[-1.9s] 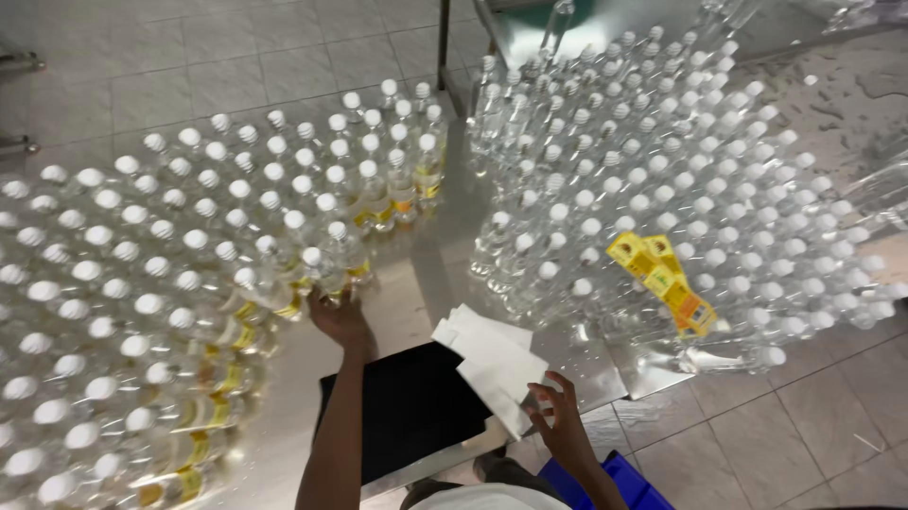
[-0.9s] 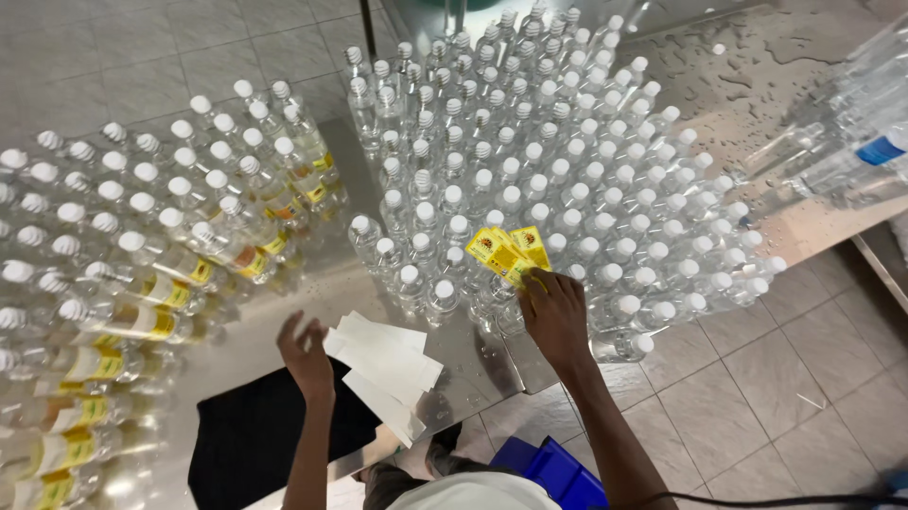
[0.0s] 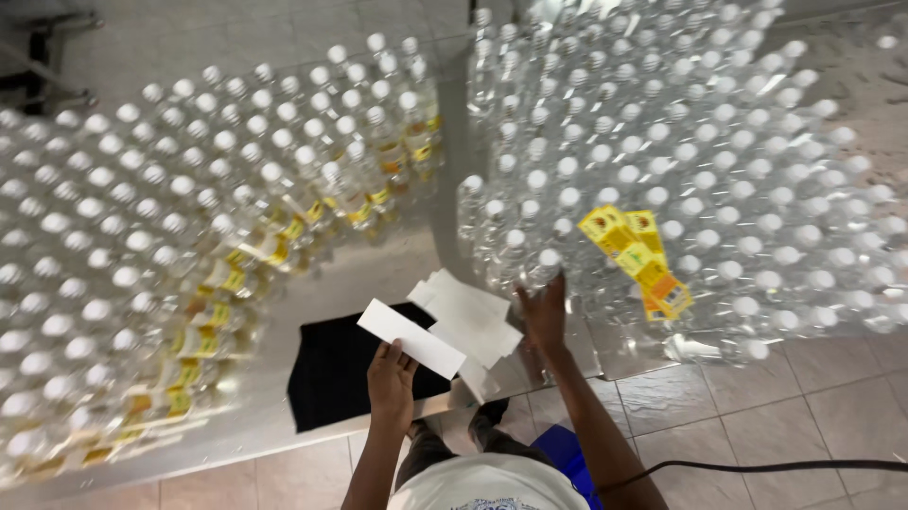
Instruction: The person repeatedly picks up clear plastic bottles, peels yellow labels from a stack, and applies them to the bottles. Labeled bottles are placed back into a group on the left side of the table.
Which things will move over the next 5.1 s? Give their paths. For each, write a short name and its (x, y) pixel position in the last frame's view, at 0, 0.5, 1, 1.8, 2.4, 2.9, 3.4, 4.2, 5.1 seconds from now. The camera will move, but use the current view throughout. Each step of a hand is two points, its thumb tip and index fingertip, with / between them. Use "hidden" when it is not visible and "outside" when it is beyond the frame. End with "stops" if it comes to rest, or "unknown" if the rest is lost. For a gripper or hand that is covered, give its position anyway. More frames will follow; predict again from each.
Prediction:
clear plastic bottle with white cap: (541, 276) (399, 351) (323, 367) stops
yellow label with white back: (410, 339) (351, 356) (355, 363) (347, 354) (350, 358) (340, 346) (326, 385) (353, 369) (360, 386)
left hand: (397, 341)/(402, 334) (333, 360)/(336, 354) (335, 362)/(339, 357) (327, 356)/(336, 347) (292, 355)/(305, 346) (287, 361)/(279, 355) (349, 382)/(339, 348) (323, 372)/(341, 357) (332, 367)/(328, 349)
right hand: (515, 284)/(556, 261) (387, 356)/(416, 338) (348, 336)/(344, 315) (330, 370)/(322, 332) (353, 389)/(361, 345) (391, 349)/(390, 347) (371, 373)/(370, 366) (351, 369)/(347, 360) (373, 350)/(362, 329)

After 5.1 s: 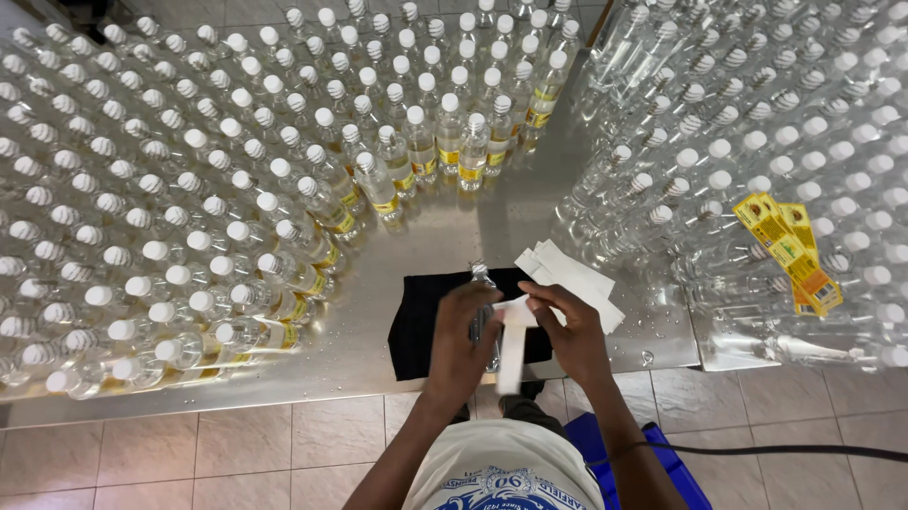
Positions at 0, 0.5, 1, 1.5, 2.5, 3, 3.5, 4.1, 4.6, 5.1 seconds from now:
clear plastic bottle with white cap: (482, 312) (482, 312) (482, 312) (482, 312) (482, 312) (482, 312) (482, 312) (482, 312) (485, 305) (467, 287)
yellow label with white back: (512, 337) (502, 325) (493, 342) (482, 302) (514, 305) (488, 336) (485, 343) (486, 345) (479, 342) (488, 328)
white backing paper strip: hidden hidden (515, 309) (558, 303) (575, 299) stops
left hand: (502, 313)/(499, 294) (500, 310)/(504, 303) (482, 315)/(485, 299) (433, 313)/(446, 293) (483, 349)/(494, 351) (478, 339)/(477, 352) (478, 345)/(472, 361) (479, 348)/(474, 364) (480, 350)/(471, 358) (482, 341)/(466, 317)
right hand: (533, 303)/(523, 281) (516, 311)/(512, 300) (537, 303)/(531, 311) (588, 295)/(590, 294) (519, 322)/(514, 317) (505, 339)/(510, 341) (500, 345)/(509, 340) (500, 346)/(513, 338) (480, 349)/(519, 331) (480, 353)/(523, 308)

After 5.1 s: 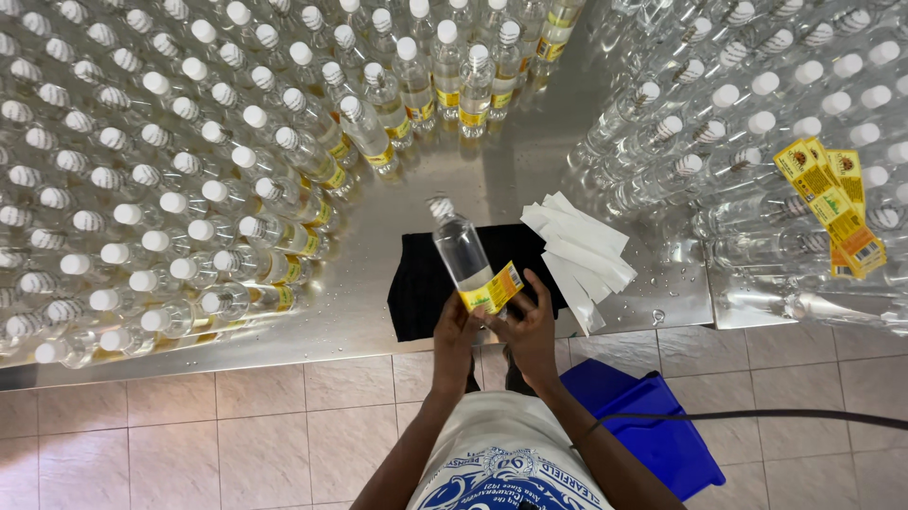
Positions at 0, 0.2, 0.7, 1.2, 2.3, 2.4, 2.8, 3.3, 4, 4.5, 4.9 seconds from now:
clear plastic bottle with white cap: (465, 258) (436, 269) (416, 280) (350, 168) (422, 87) (422, 87) (422, 87) (422, 87) (341, 164) (346, 161) (362, 137)
clear plastic bottle with white cap: (658, 186) (658, 186) (658, 186) (658, 186) (658, 186) (659, 185) (633, 191) (500, 262) (494, 282) stops
yellow label with white back: (491, 292) (475, 289) (449, 294) (362, 187) (425, 108) (425, 108) (425, 108) (425, 108) (357, 178) (357, 176) (374, 153)
yellow label with white back: hidden hidden hidden (835, 210) (831, 198) (817, 194) (813, 188) (837, 206) (614, 270) stops
left hand: (483, 308)/(467, 281) (474, 311)/(457, 278) (462, 314)/(435, 276) (382, 189)/(341, 185) (646, 208)/(599, 174) (661, 197)/(620, 173) (641, 198)/(600, 181) (501, 251)/(468, 251) (339, 171)/(301, 145) (336, 147)/(324, 110) (359, 118)/(348, 88)
right hand: (481, 320)/(528, 271) (466, 321)/(517, 264) (443, 316)/(434, 259) (615, 297)/(624, 274) (823, 239)/(847, 225) (795, 231)/(825, 212) (807, 224)/(811, 215) (866, 219)/(870, 212) (627, 296)/(629, 286) stops

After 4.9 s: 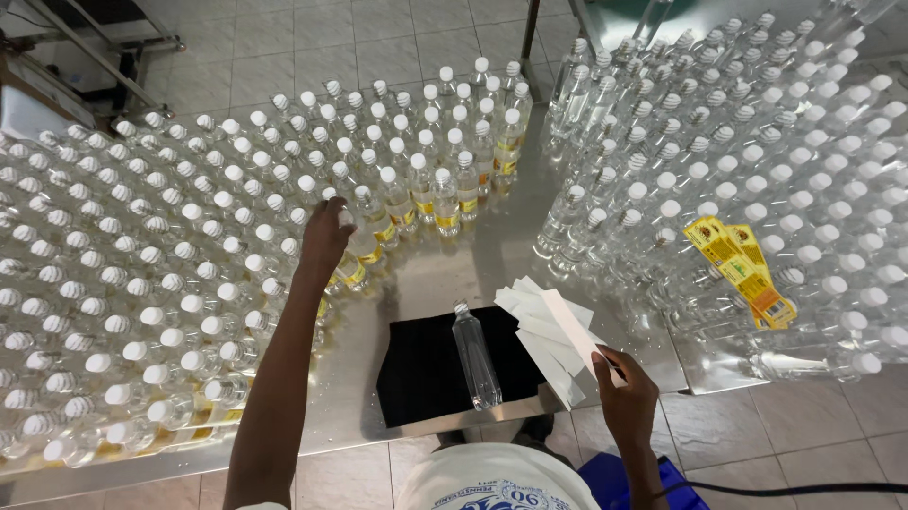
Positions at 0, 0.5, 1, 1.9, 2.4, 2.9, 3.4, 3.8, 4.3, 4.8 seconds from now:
yellow label with white back: (580, 334) (540, 342) (473, 339) (453, 363) (451, 344) (513, 353) (594, 374) (599, 386) (601, 373) (607, 371)
left hand: (354, 226)/(346, 205) (431, 279)/(423, 265) (450, 321)/(451, 326) (438, 352)/(441, 341) (393, 338)/(394, 326) (553, 369)/(560, 345) (600, 375)/(593, 347) (593, 367)/(590, 348) (594, 370)/(593, 360) (597, 365)/(597, 359)
right hand: (597, 360)/(597, 349) (556, 356)/(558, 345) (505, 353)/(507, 326) (443, 381)/(452, 347) (493, 373)/(499, 368) (564, 350)/(568, 355) (606, 365)/(599, 367) (611, 372)/(600, 359) (609, 380)/(602, 354) (606, 381)/(611, 360)

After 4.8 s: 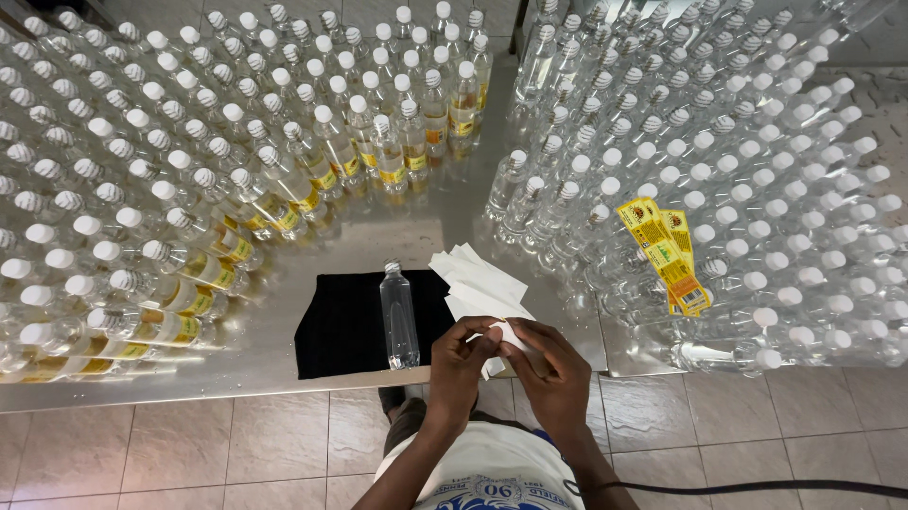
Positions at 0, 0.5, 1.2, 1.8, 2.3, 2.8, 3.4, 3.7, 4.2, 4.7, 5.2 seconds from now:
yellow label with white back: (306, 198) (306, 198) (306, 198) (306, 198) (306, 198) (306, 198) (589, 296) (612, 309) (501, 284) (434, 314) (428, 326)
yellow label with white back: (504, 337) (473, 334) (400, 318) (454, 319) (464, 314) (452, 291) (586, 290) (610, 300) (493, 275) (418, 310) (412, 320)
white backing paper strip: hidden hidden hidden hidden hidden (415, 281) (462, 276) (503, 261) stops
left hand: (499, 331)/(502, 326) (466, 329)/(473, 318) (385, 288)/(355, 259) (460, 299)/(446, 262) (465, 305)/(470, 293) (386, 271)/(396, 276) (426, 256)/(427, 255) (495, 261)/(487, 234) (485, 282)/(491, 271) (412, 312)/(421, 295) (385, 333)/(385, 330)
right hand: (505, 348)/(512, 327) (482, 332)/(481, 322) (490, 306)/(486, 297) (479, 309)/(468, 313) (480, 308)/(471, 302) (483, 284)/(476, 282) (644, 307)/(637, 303) (637, 315)/(629, 308) (529, 276)/(530, 269) (432, 302)/(434, 296) (420, 327)/(421, 333)

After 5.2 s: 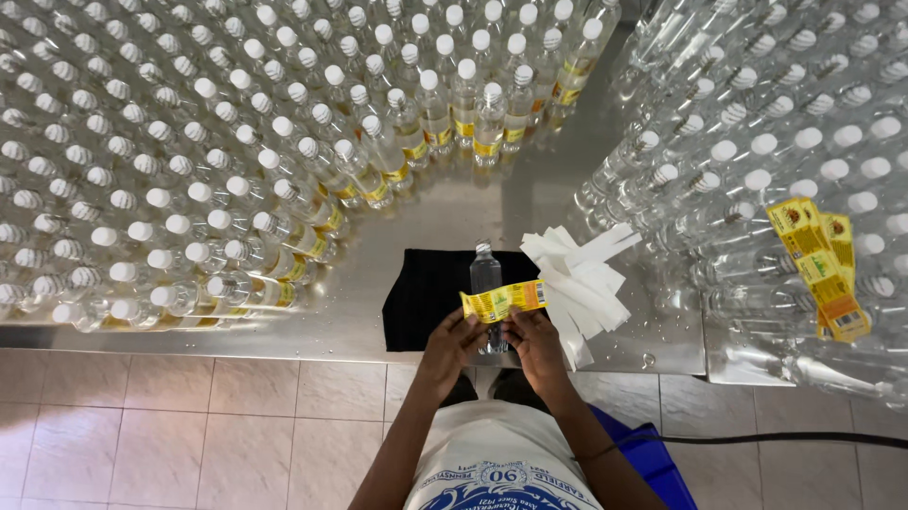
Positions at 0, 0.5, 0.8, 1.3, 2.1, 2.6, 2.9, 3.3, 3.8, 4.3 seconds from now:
clear plastic bottle with white cap: (488, 296) (488, 296) (488, 296) (488, 296) (494, 292) (477, 283) (410, 287) (374, 299) (349, 250) (338, 216)
yellow label with white back: (504, 300) (498, 309) (492, 309) (489, 309) (501, 307) (496, 307) (431, 331) (379, 355) (357, 277) hidden
yellow label with white back: (504, 300) (497, 315) (492, 317) (491, 319) (502, 317) (502, 311) (453, 312) (410, 325) (371, 271) (351, 226)
left hand: (478, 313)/(472, 306) (469, 324)/(451, 322) (463, 331)/(448, 326) (461, 333)/(445, 328) (475, 333)/(455, 329) (472, 329)/(453, 310) (456, 312)/(443, 276) (441, 321)/(424, 280) (399, 267)/(365, 245) (366, 225)/(336, 239)
right hand: (512, 309)/(512, 315) (515, 325)/(516, 328) (510, 324)/(513, 331) (509, 326)/(511, 333) (488, 337)/(515, 329) (480, 342)/(523, 317) (448, 342)/(514, 291) (417, 327)/(423, 281) (454, 318)/(464, 276) (586, 361)/(595, 344)

